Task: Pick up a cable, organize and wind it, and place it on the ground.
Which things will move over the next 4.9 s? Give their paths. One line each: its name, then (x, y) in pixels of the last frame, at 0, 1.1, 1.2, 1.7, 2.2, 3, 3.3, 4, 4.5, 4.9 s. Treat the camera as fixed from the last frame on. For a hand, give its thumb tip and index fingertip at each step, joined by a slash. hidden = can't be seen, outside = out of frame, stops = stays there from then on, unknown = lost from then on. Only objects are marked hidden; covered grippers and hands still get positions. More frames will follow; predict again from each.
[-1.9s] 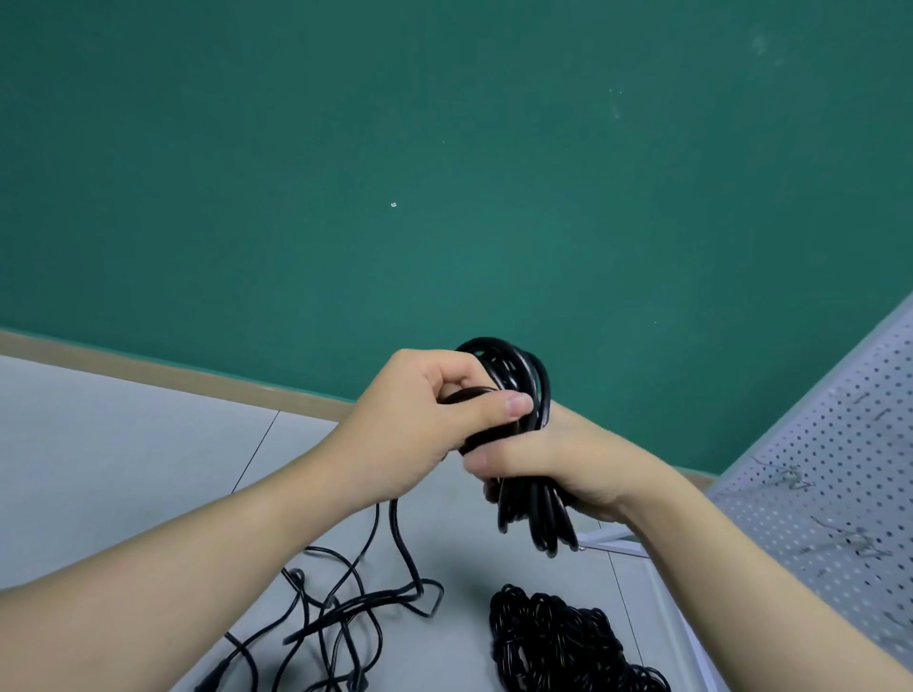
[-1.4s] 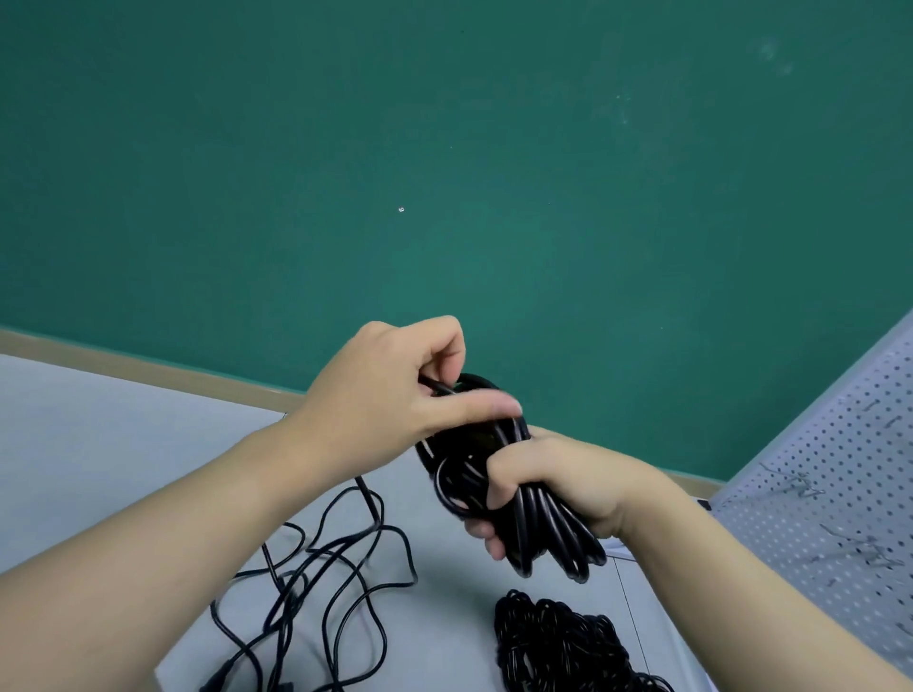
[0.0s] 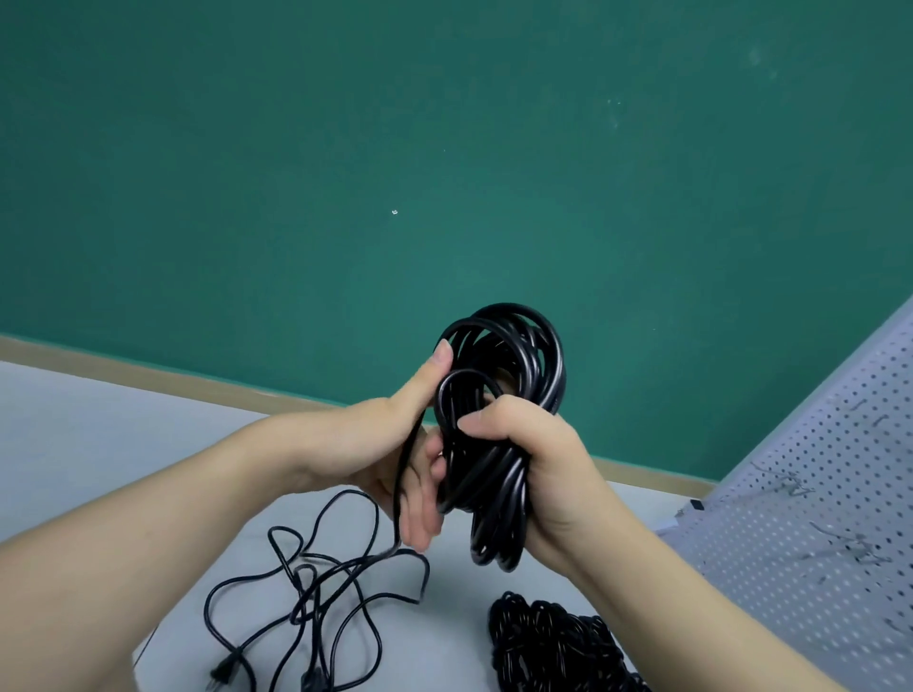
thick black power cable: (499, 424) (628, 350) (656, 335) (682, 352) (531, 429) (490, 476) (541, 418) (573, 399) (524, 416) (532, 403)
left hand: (453, 347)/(429, 483) (500, 417)/(432, 463) (490, 412)/(422, 452) (510, 376)/(431, 405) (522, 379)/(490, 409) (430, 285)/(392, 362) (438, 315)/(373, 361) (438, 321)/(384, 371) (468, 351)/(421, 409) (491, 358)/(463, 450)
right hand: (458, 441)/(429, 449) (604, 306)/(581, 320) (630, 303)/(609, 312) (655, 307)/(638, 327) (498, 371)/(458, 421) (491, 492)/(413, 485) (541, 417)/(466, 409) (573, 376)/(500, 380) (516, 424)/(470, 414) (518, 405)/(447, 391)

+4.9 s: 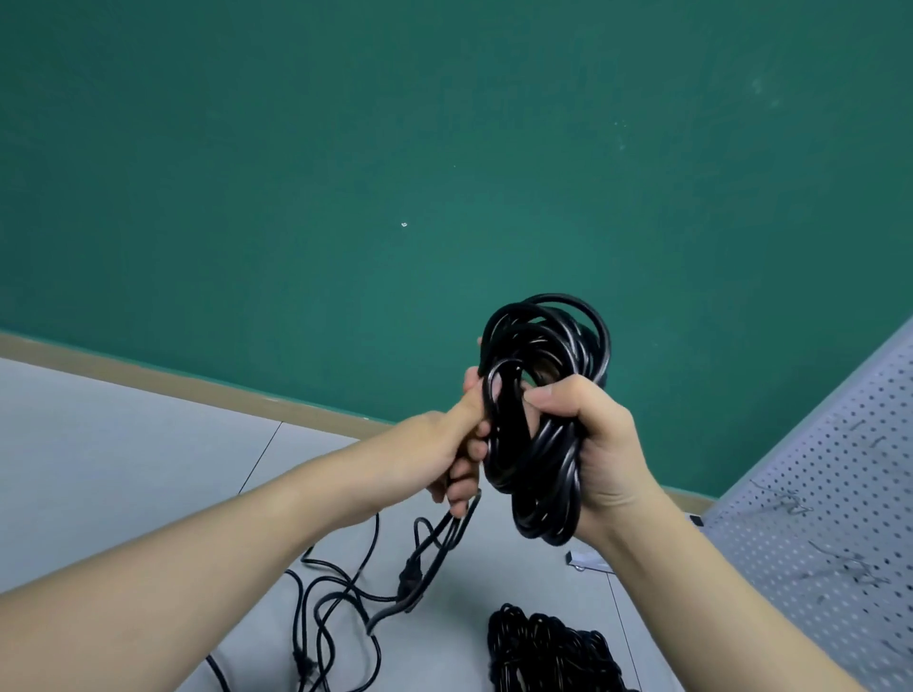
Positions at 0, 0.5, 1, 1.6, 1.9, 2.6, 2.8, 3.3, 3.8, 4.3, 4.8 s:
thick black power cable: (541, 417) (624, 373) (656, 367) (618, 376) (661, 369) (514, 456) (510, 470) (565, 432) (561, 412) (574, 405) (594, 391)
left hand: (502, 373)/(472, 461) (485, 438)/(419, 432) (452, 390)/(383, 399) (538, 497)/(447, 505) (484, 429)/(431, 451) (494, 383)/(446, 407) (490, 397)/(411, 387) (431, 327)/(367, 372) (430, 367)/(384, 411) (480, 443)/(418, 468) (493, 459)/(443, 506)
right hand: (529, 419)/(459, 403) (622, 349)/(572, 330) (659, 341)/(612, 321) (583, 353)/(579, 353) (634, 345)/(637, 351) (520, 380)/(441, 438) (495, 448)/(442, 465) (553, 378)/(437, 385) (572, 378)/(500, 366) (581, 358)/(525, 357) (592, 346)/(566, 359)

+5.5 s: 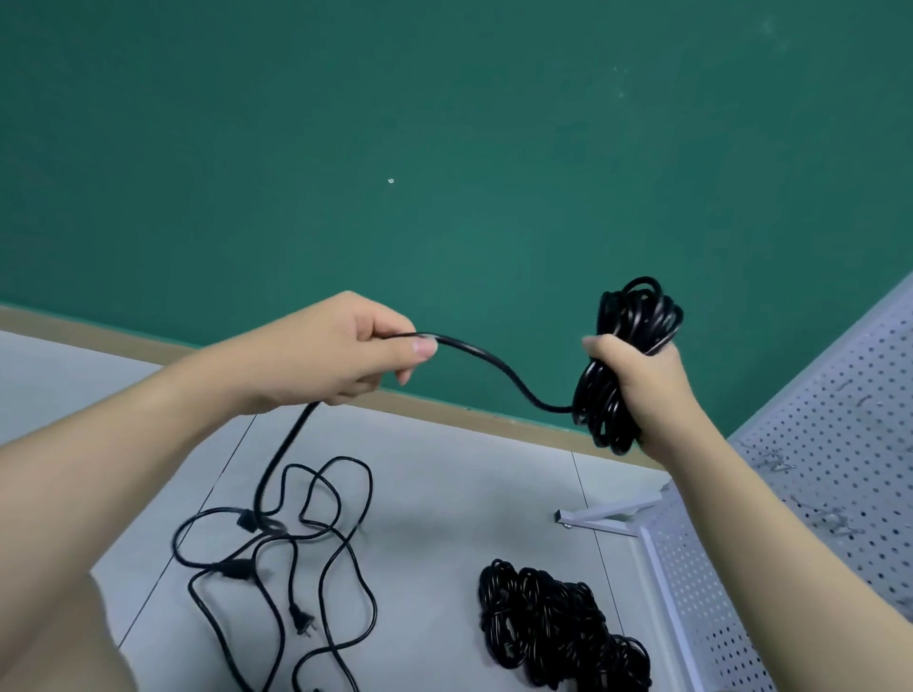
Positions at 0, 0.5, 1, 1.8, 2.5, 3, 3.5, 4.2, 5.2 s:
thick black power cable: (622, 368) (517, 399) (542, 381) (494, 399) (505, 392) (529, 384) (596, 346) (582, 384) (510, 364)
left hand: (440, 347)/(389, 382) (457, 285)/(435, 344) (437, 374)/(431, 358) (480, 342)/(461, 358) (455, 288)/(401, 334) (473, 349)/(462, 402) (493, 380)/(447, 454) (441, 330)/(415, 352) (535, 454)/(523, 444)
right hand: (587, 344)/(611, 348) (492, 356)/(485, 384) (525, 332)/(517, 353) (464, 331)/(442, 369) (502, 372)/(453, 368) (504, 373)/(468, 374) (575, 312)/(564, 314) (537, 367)/(551, 360) (465, 368)/(458, 377)

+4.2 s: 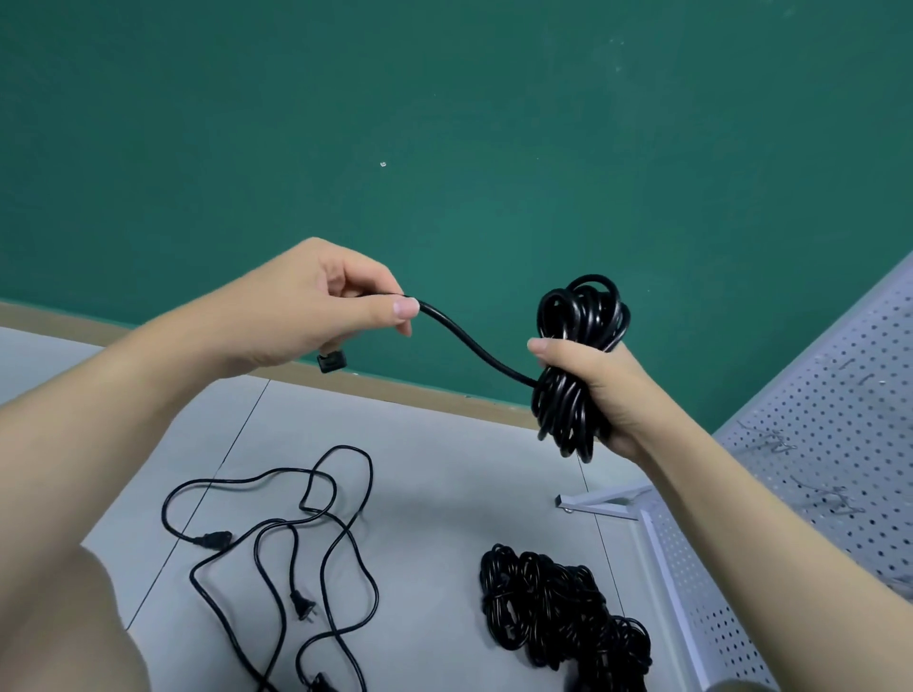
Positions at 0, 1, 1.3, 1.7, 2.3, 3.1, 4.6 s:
thick black power cable: (576, 365) (501, 345) (502, 354) (574, 329) (534, 342) (537, 340) (476, 403)
left hand: (429, 311)/(404, 335) (527, 436)/(515, 426) (509, 452)/(508, 436) (521, 448)/(457, 429) (490, 331)/(490, 372) (490, 307)/(468, 354) (459, 308)/(447, 318)
right hand: (531, 349)/(546, 343) (453, 349)/(449, 360) (435, 391)/(431, 357) (527, 323)/(522, 322) (481, 348)/(471, 365) (483, 320)/(453, 351) (451, 438)/(471, 429)

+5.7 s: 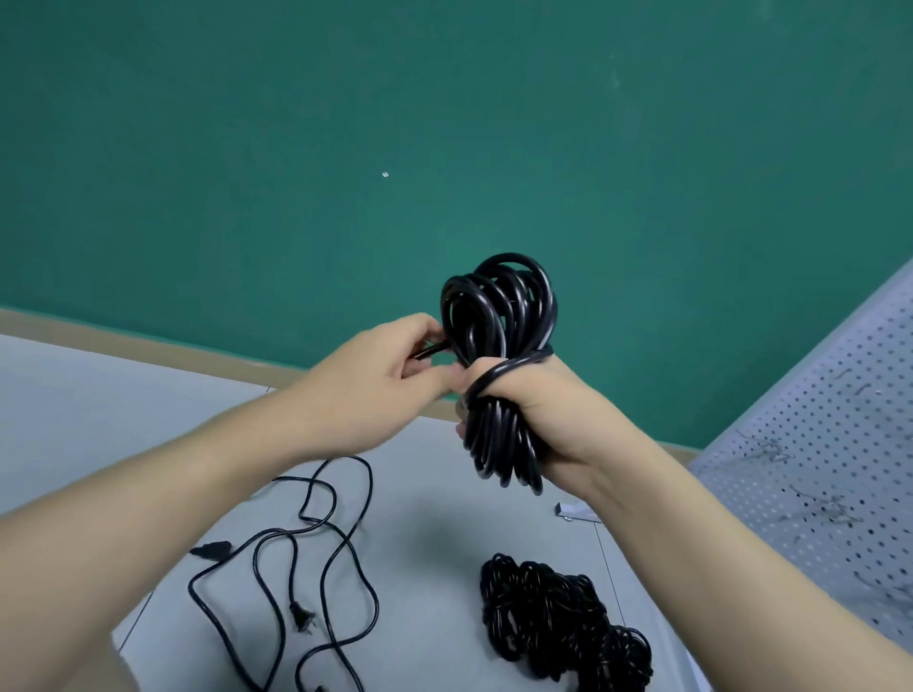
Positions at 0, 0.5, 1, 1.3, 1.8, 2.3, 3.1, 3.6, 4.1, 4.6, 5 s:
thick black power cable: (501, 370) (522, 372) (516, 377) (511, 370) (531, 347) (534, 359) (350, 525) (433, 412) (473, 399) (492, 384) (491, 378)
left hand: (469, 366)/(471, 355) (492, 345)/(472, 370) (494, 324)/(488, 364) (480, 325)/(459, 375) (478, 329)/(438, 321) (440, 358)/(414, 399) (439, 544)/(393, 471) unknown
right hand: (449, 392)/(456, 386) (465, 351)/(460, 351) (471, 347)/(467, 358) (461, 346)/(445, 347) (487, 312)/(489, 329) (484, 383)/(510, 359) (388, 589)/(397, 560) (397, 445)/(355, 437) (447, 417)/(427, 405) (480, 358)/(422, 367) (487, 361)/(421, 375)

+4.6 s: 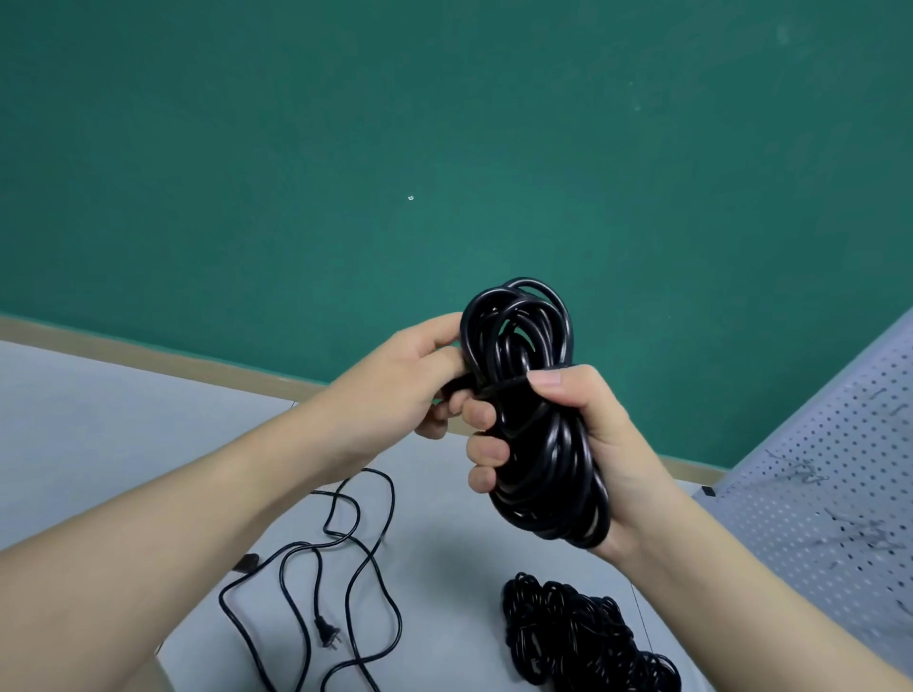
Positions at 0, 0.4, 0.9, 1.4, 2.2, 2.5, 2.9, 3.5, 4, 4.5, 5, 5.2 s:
thick black power cable: (528, 408) (528, 402) (500, 377) (531, 394) (551, 377) (539, 384) (526, 397) (523, 420) (544, 423) (542, 428) (552, 406) (555, 411)
left hand: (478, 351)/(501, 371) (506, 328)/(494, 381) (516, 350)/(496, 375) (497, 350)/(515, 359) (510, 339)/(510, 353) (508, 348)/(478, 351) (501, 345)/(468, 357) (509, 356)/(474, 382) (513, 376)/(491, 338) (521, 379)/(505, 361) (510, 333)/(499, 308) (511, 337)/(530, 374)
right hand: (520, 385)/(459, 390) (526, 387)/(459, 398) (449, 411)/(495, 343) (498, 408)/(482, 380) (522, 389)/(482, 357) (507, 402)/(487, 369) (489, 424)/(508, 408) (486, 452)/(501, 421) (517, 452)/(528, 427) (522, 459)/(521, 440) (536, 429)/(498, 399) (556, 408)/(492, 409)

